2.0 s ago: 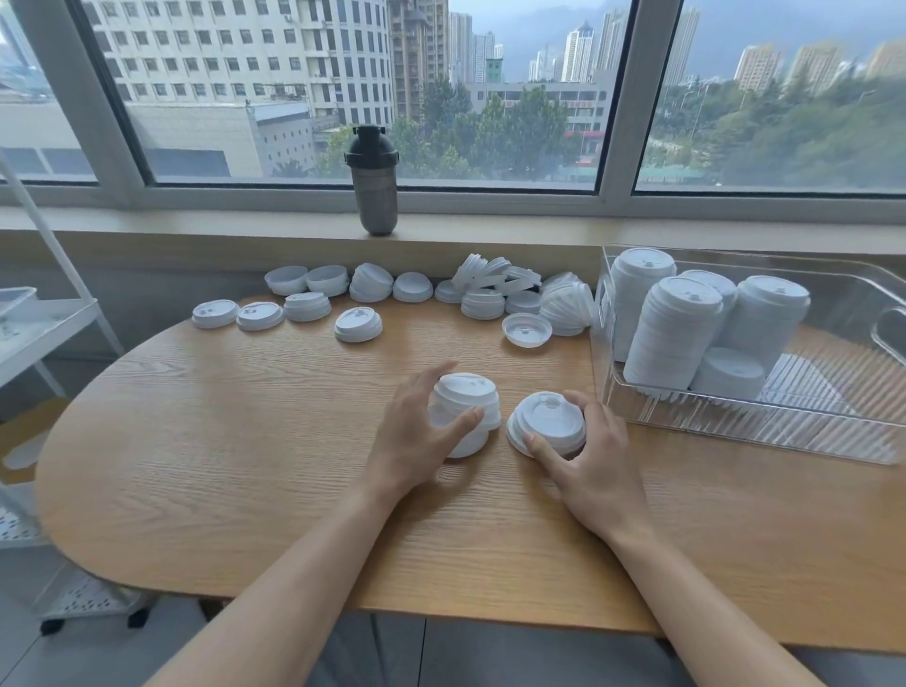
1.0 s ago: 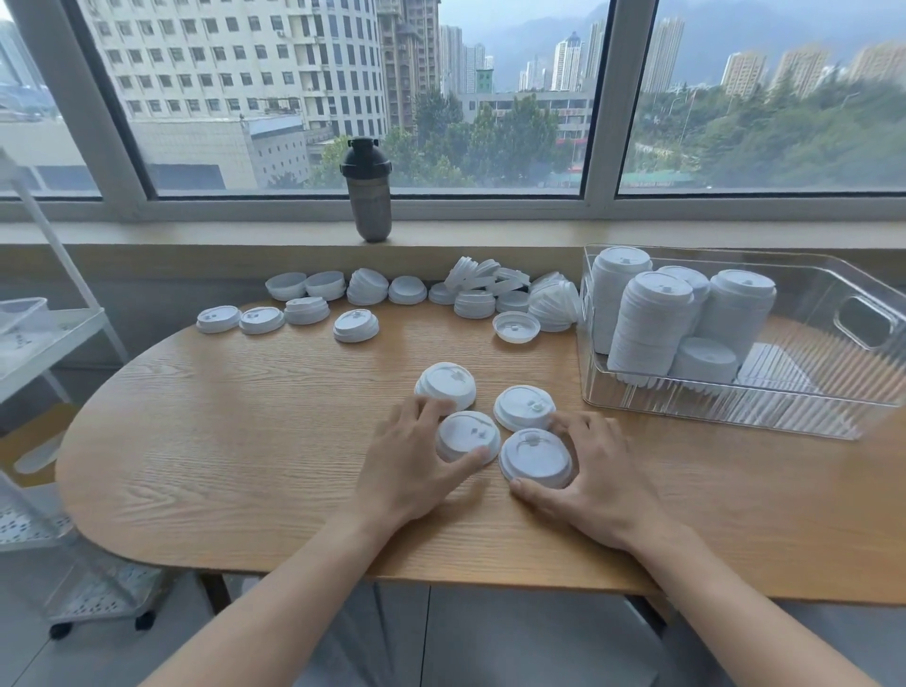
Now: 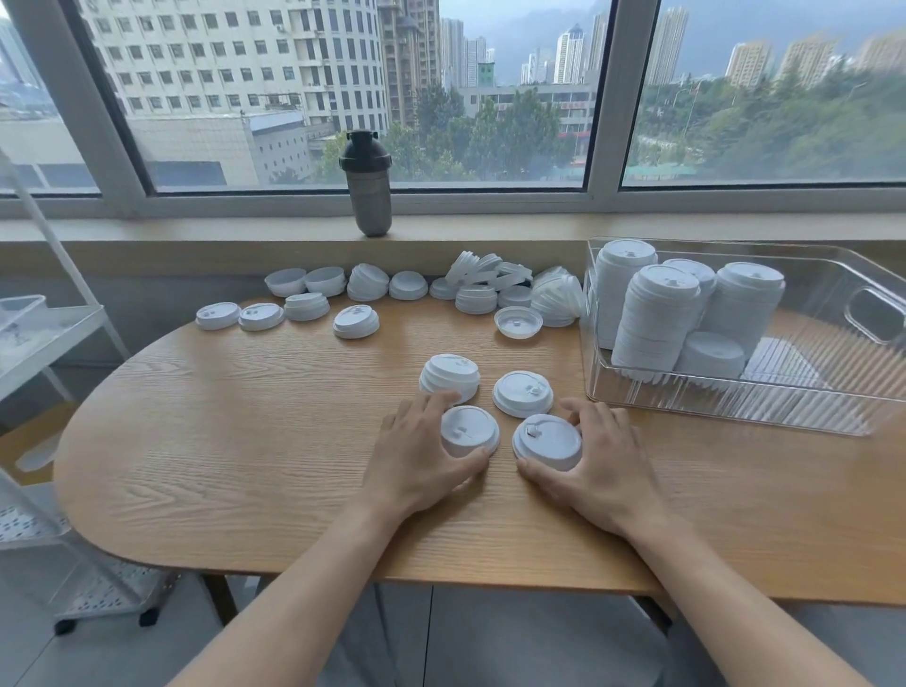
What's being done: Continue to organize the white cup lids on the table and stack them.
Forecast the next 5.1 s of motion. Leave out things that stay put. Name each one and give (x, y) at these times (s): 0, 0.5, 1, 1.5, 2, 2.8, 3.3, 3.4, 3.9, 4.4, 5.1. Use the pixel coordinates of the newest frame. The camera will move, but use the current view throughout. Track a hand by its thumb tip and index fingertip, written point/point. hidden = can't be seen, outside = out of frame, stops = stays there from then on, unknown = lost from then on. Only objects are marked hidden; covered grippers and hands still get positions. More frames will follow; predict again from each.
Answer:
white cup lid stack: (548, 442) (538, 446) (536, 450) (530, 444) (526, 449) (542, 435) stops
white cup lid: (469, 431) (469, 421) (493, 421) (529, 434) (527, 439) hidden hidden hidden hidden hidden hidden
white cup lid: (522, 392) (522, 392) (522, 392) (522, 392) (522, 392) (529, 383) (526, 381) (525, 381) (540, 400) (545, 416) (546, 424)
left hand: (489, 446)/(459, 394) (485, 448)/(459, 395) (510, 448)/(479, 393) (563, 457)/(512, 413) (534, 472)/(514, 420) (536, 387)/(506, 364) (531, 394)/(509, 353) (533, 395)/(506, 360) (542, 422)/(522, 381) (549, 442)/(531, 390) (553, 452)/(535, 405)
right hand: (523, 462)/(556, 401) (534, 474)/(539, 406) (543, 462)/(544, 407) (556, 430)/(549, 422) (533, 448)/(539, 423) (533, 460)/(551, 407) (530, 461)/(549, 403) (529, 460)/(550, 404) (574, 413)/(569, 398) (568, 424)/(556, 406) (568, 429)/(555, 412)

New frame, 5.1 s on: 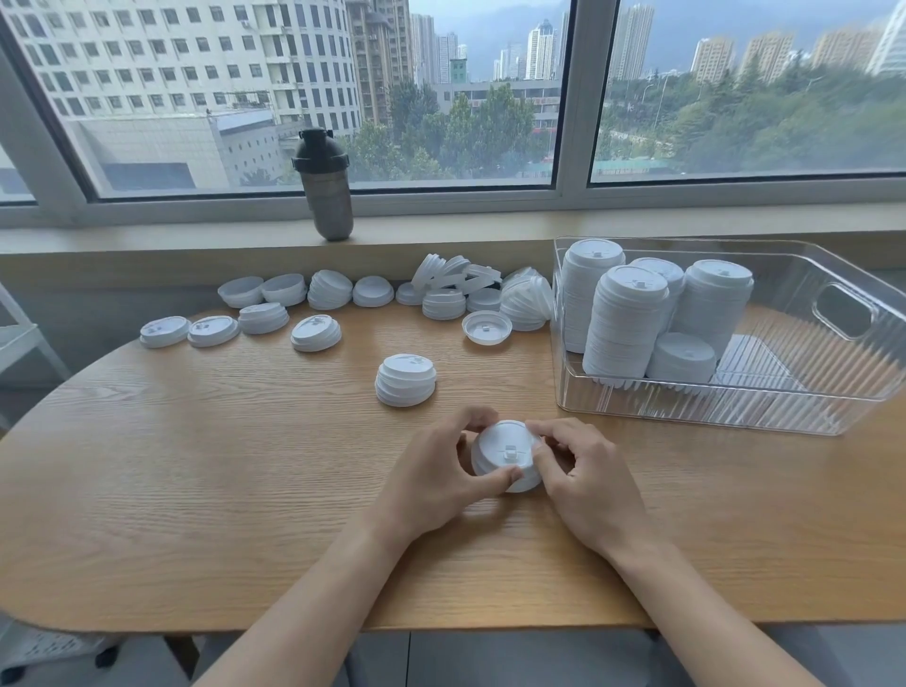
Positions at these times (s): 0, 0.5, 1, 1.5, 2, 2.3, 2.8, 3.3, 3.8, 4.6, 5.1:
white cup lid stack: (507, 458) (503, 451) (468, 413) stops
white cup lid: (406, 371) (406, 371) (404, 366) (403, 369) (402, 372) (402, 373) (430, 375) (463, 406) (464, 409) hidden hidden
left hand: (519, 471)/(500, 420) (432, 412)/(436, 398) (431, 380)/(382, 343) (431, 376)/(391, 339) (428, 388)/(383, 342) (424, 387)/(380, 348) (443, 395)/(417, 359) (475, 427)/(453, 380) (475, 431)/(453, 382) (423, 393)/(384, 354) (436, 407)/(399, 377)
right hand: (535, 445)/(522, 427) (490, 483)/(509, 414) (455, 440)/(476, 382) (453, 444)/(473, 389) (453, 448)/(474, 387) (458, 436)/(478, 384) (487, 396)/(486, 377) (494, 399)/(484, 379) (484, 408)/(478, 391) (460, 432)/(479, 386) (461, 432)/(480, 388)

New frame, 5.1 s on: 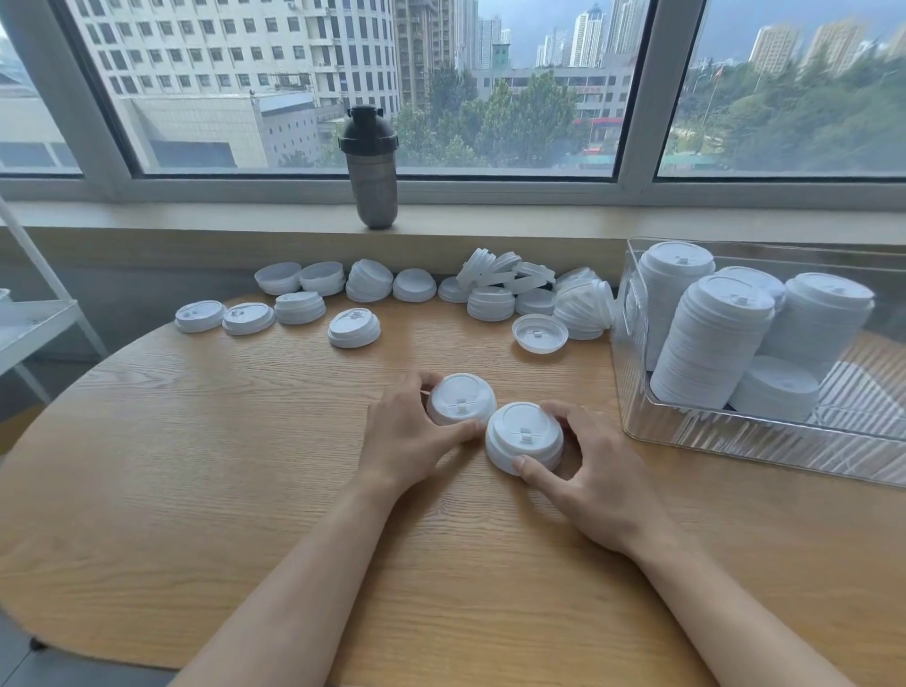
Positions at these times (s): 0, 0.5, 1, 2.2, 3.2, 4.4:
white cup lid: (462, 399) (486, 395) (524, 427) hidden hidden hidden
white cup lid: hidden (459, 400) (459, 400) (466, 402) (461, 397) (530, 422)
left hand: (487, 424)/(446, 386) (509, 417)/(471, 368) (546, 459)/(510, 396) (479, 417)/(441, 369) (475, 420)/(439, 369) (544, 458)/(512, 395)
right hand: (520, 460)/(538, 407) (550, 425)/(546, 402) (556, 423)/(538, 404) (518, 461)/(538, 401) (521, 460)/(543, 398) (550, 427)/(541, 397)

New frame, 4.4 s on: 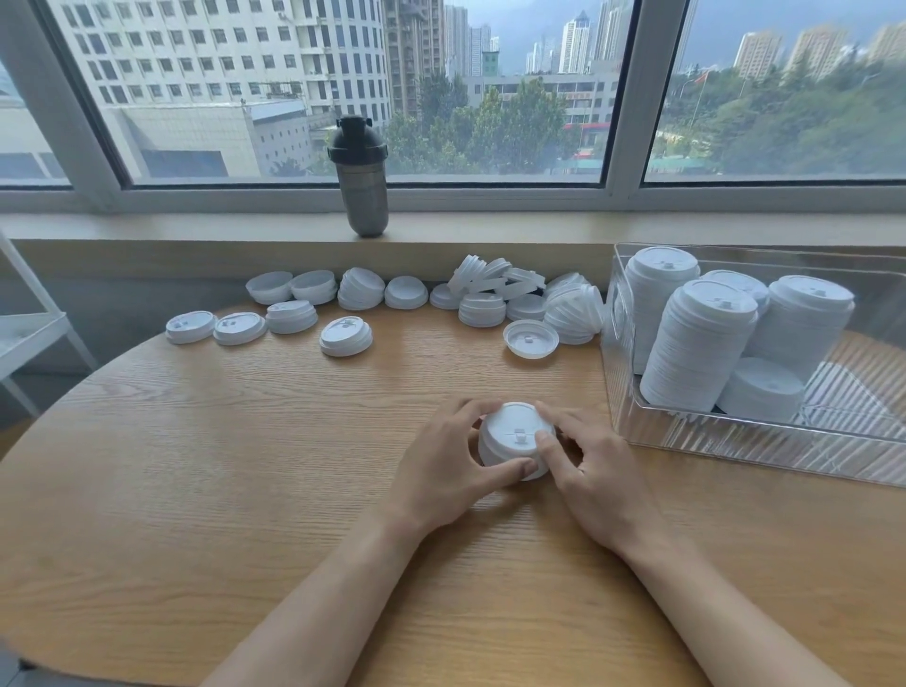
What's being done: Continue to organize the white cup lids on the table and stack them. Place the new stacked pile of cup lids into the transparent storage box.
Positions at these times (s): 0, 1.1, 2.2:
white cup lid stack: (515, 439) (740, 446) (771, 375)
left hand: (534, 464)/(503, 401) (578, 447)/(579, 420) (600, 422)/(593, 395)
right hand: (540, 432)/(531, 402) (712, 495)/(760, 400) (757, 400)/(787, 346)

